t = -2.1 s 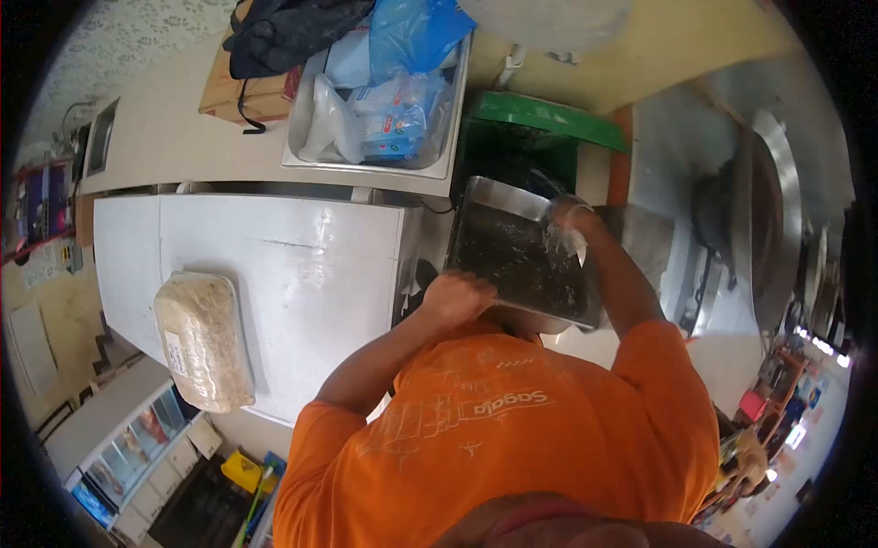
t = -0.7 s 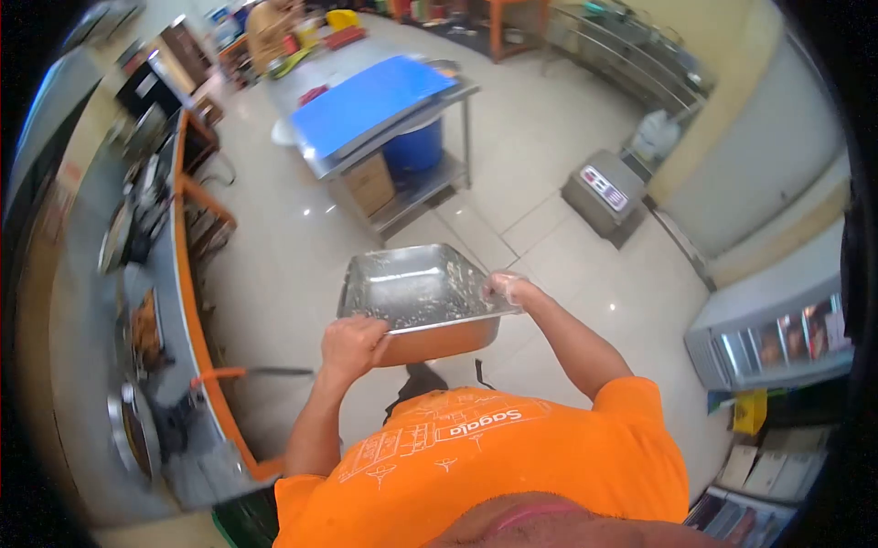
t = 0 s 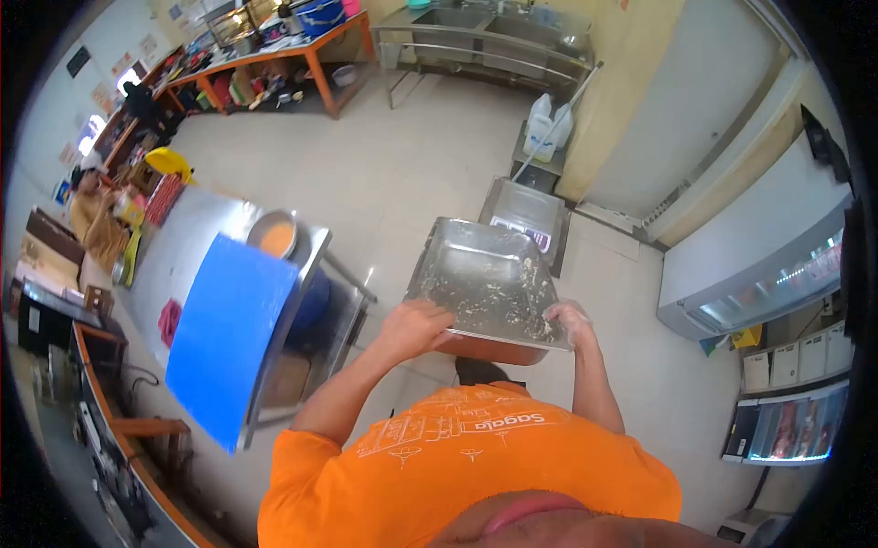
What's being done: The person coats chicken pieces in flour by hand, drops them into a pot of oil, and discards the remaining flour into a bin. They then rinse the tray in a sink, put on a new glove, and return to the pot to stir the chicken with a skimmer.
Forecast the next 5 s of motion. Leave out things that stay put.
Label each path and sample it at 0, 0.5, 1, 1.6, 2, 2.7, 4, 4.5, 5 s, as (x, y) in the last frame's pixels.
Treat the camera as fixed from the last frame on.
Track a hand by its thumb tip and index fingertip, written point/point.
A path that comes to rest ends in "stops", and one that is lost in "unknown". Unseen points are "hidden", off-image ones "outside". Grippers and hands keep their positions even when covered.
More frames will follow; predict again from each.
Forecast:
stainless steel tray: (486, 285) (479, 126) (499, 69) (504, 46) (509, 54) (508, 58) stops
flexible faucet with spray head: hidden (501, 4) (501, 4) (501, 4) (501, 4) (501, 4) (511, 15) stops
left hand: (448, 327)/(441, 321) (456, 134)/(453, 128) (473, 62)/(473, 57) (489, 33)/(488, 32) (497, 36)/(494, 37) (508, 42)/(504, 45) (509, 23)/(509, 23) stops
right hand: (551, 309)/(548, 308) (533, 122)/(527, 121) (535, 70)/(531, 67) (531, 44)/(528, 44) (532, 54)/(531, 55) (529, 47)/(531, 48) (503, 25)/(502, 28) (500, 26)/(499, 27) (507, 21)/(503, 22)

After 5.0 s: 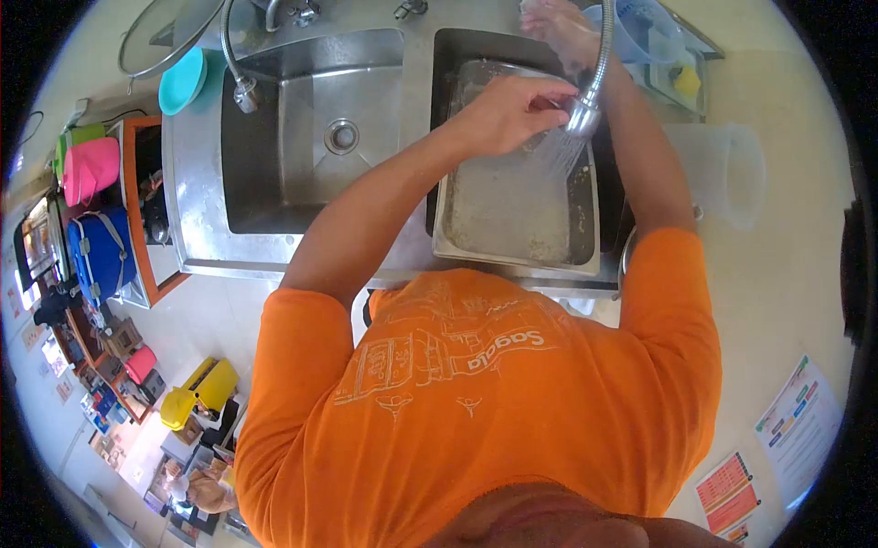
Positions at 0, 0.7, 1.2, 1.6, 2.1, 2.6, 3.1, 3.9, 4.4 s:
flexible faucet with spray head: (593, 93) (593, 112) (614, 109) (614, 109) (614, 109) hidden hidden hidden hidden
left hand: (562, 118)/(572, 95) (560, 135)/(561, 120) (574, 154)/(574, 147) (512, 320)/(521, 311) (514, 474)/(519, 471) (510, 512)/(511, 509) outside outside outside
right hand: (548, 13)/(533, 5) (657, 317)/(657, 297) (523, 440)/(528, 429) (462, 473)/(468, 461) outside/(428, 547) (419, 535)/(417, 530) outside/(474, 547) outside outside

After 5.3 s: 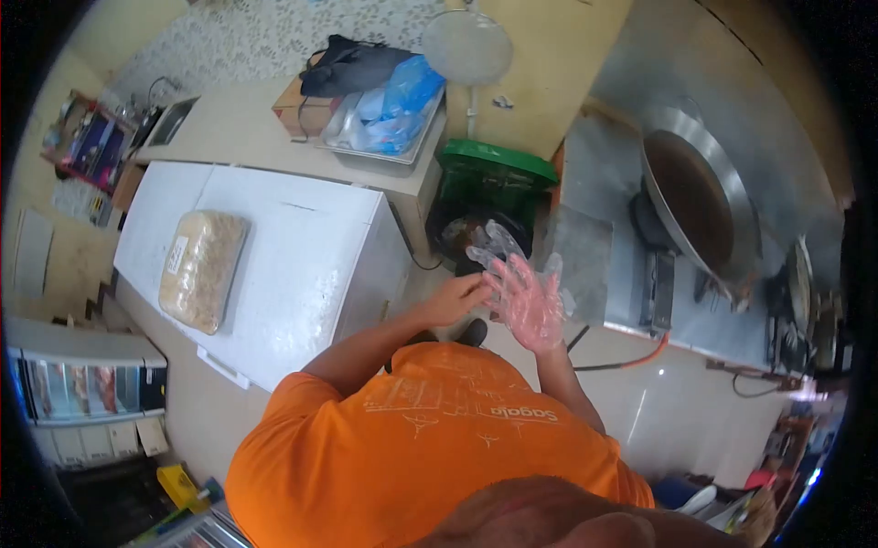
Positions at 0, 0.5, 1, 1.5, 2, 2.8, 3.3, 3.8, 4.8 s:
wire mesh skimmer: hidden hidden hidden hidden hidden hidden hidden (779, 266) (787, 250)
left hand: (485, 281)/(487, 284) (443, 176)/(446, 177) (436, 132)/(434, 137) (434, 130)/(437, 136) (423, 94)/(414, 105) (489, 159)/(482, 152) (612, 356)/(609, 352) (710, 385)/(709, 382) (649, 378)/(643, 378)
right hand: (556, 270)/(512, 258) (489, 142)/(452, 152) (494, 95)/(461, 105) (496, 89)/(464, 91) (446, 104)/(419, 115) (598, 388)/(594, 376) (663, 439)/(661, 430) (718, 434)/(717, 428) (744, 284)/(742, 283)

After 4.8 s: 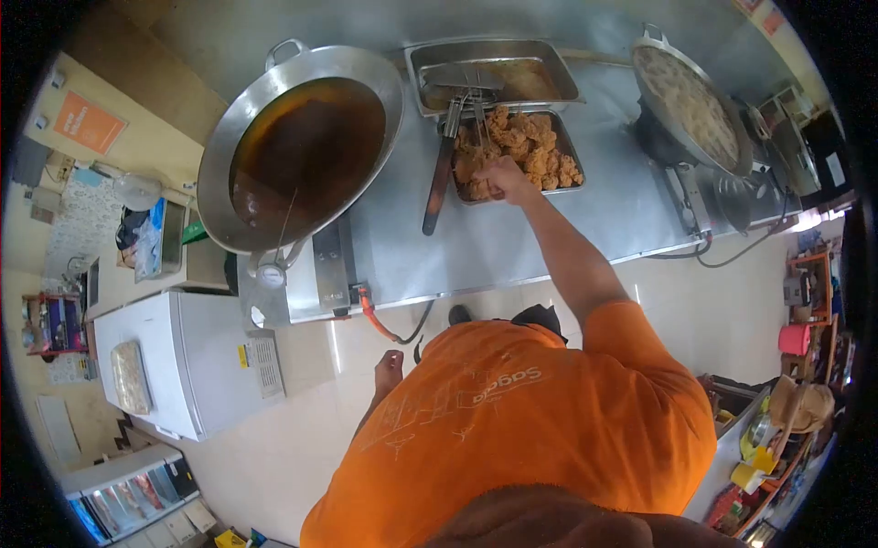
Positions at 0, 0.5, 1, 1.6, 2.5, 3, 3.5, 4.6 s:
wire mesh skimmer: (464, 78) (513, 18) (692, 59) (778, 121) (784, 134) (785, 135) (783, 144) (792, 154)
left hand: (398, 355)/(397, 355) (427, 351)/(423, 351) (468, 327)/(464, 325) (552, 329)/(546, 329) (634, 312)/(626, 312) (645, 332)/(639, 334) (624, 321)/(618, 321) (634, 315)/(631, 317)
right hand: (480, 174)/(487, 172) (565, 144)/(566, 134) (690, 150)/(683, 138) (793, 173)/(790, 163) (800, 167)/(794, 165) (797, 159)/(791, 155) (796, 178)/(789, 174) (789, 175)/(784, 176)

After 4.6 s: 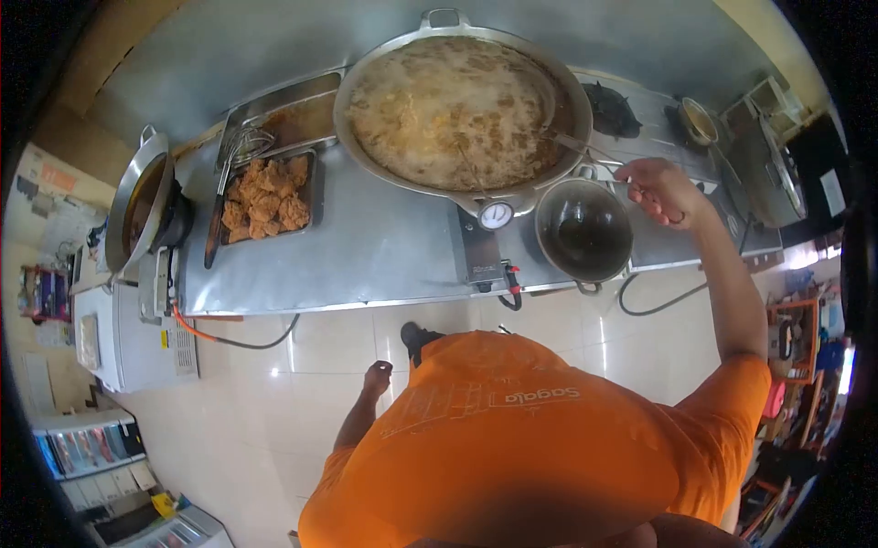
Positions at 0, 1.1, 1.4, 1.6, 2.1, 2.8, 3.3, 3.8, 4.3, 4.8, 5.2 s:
wire mesh skimmer: (530, 110) (488, 77) (480, 95) (486, 64) (528, 80) (529, 73) (555, 69) (511, 67) (512, 69) (518, 56) (500, 62)
left hand: (389, 367)/(390, 369) (355, 347)/(357, 347) (350, 352)/(351, 349) (352, 345)/(354, 346) (392, 379)/(391, 372) (435, 400)/(433, 396) (415, 392)/(413, 390) (368, 409)/(367, 400) (377, 414)/(374, 401) (430, 393)/(427, 390) (494, 417)/(493, 414)
right hand: (638, 175)/(624, 180) (637, 206)/(628, 190) (632, 264)/(625, 226) (650, 247)/(643, 203) (655, 137)/(644, 141) (639, 114)/(634, 123) (683, 141)/(675, 146) (648, 158)/(643, 154) (685, 211)/(677, 190) (642, 98)/(638, 103) (616, 75)/(611, 82)

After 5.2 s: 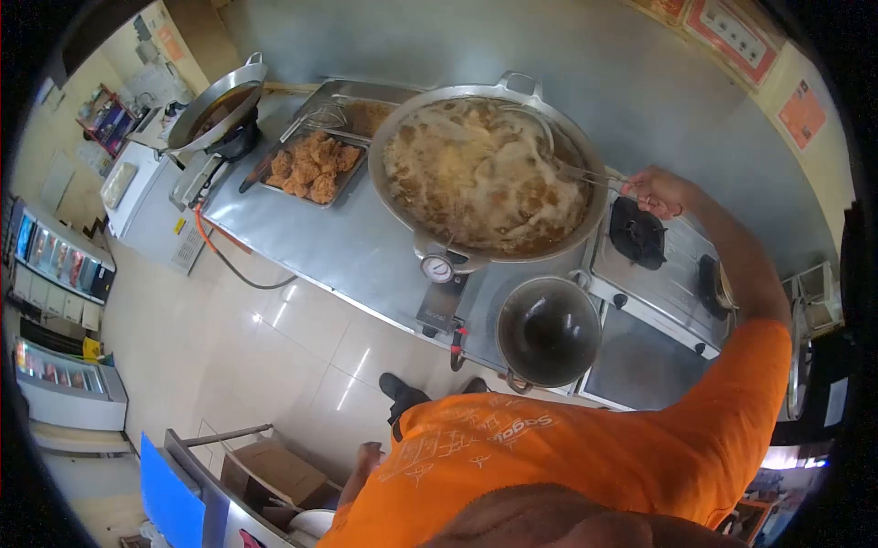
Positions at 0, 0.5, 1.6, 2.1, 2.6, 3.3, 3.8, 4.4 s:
wire mesh skimmer: (524, 137) (533, 136) (530, 149) (476, 149) (530, 116) (530, 147) (540, 138) (562, 152)
batch of battered chicken pieces: (480, 175) (488, 177) (442, 173) (424, 176) (451, 176) (486, 178) (493, 181) (471, 183)
left hand: (385, 450)/(387, 448) (380, 424)/(380, 423) (314, 391)/(316, 388) (337, 409)/(341, 402) (323, 390)/(328, 387) (398, 452)/(391, 450) (392, 441)/(390, 441) (350, 427)/(351, 422)
right hand: (633, 189)/(627, 194) (637, 198)/(630, 203) (628, 267)/(627, 280) (611, 296)/(613, 287) (653, 254)/(648, 234) (629, 194)/(629, 204) (651, 205)/(644, 210) (650, 245)/(644, 252)

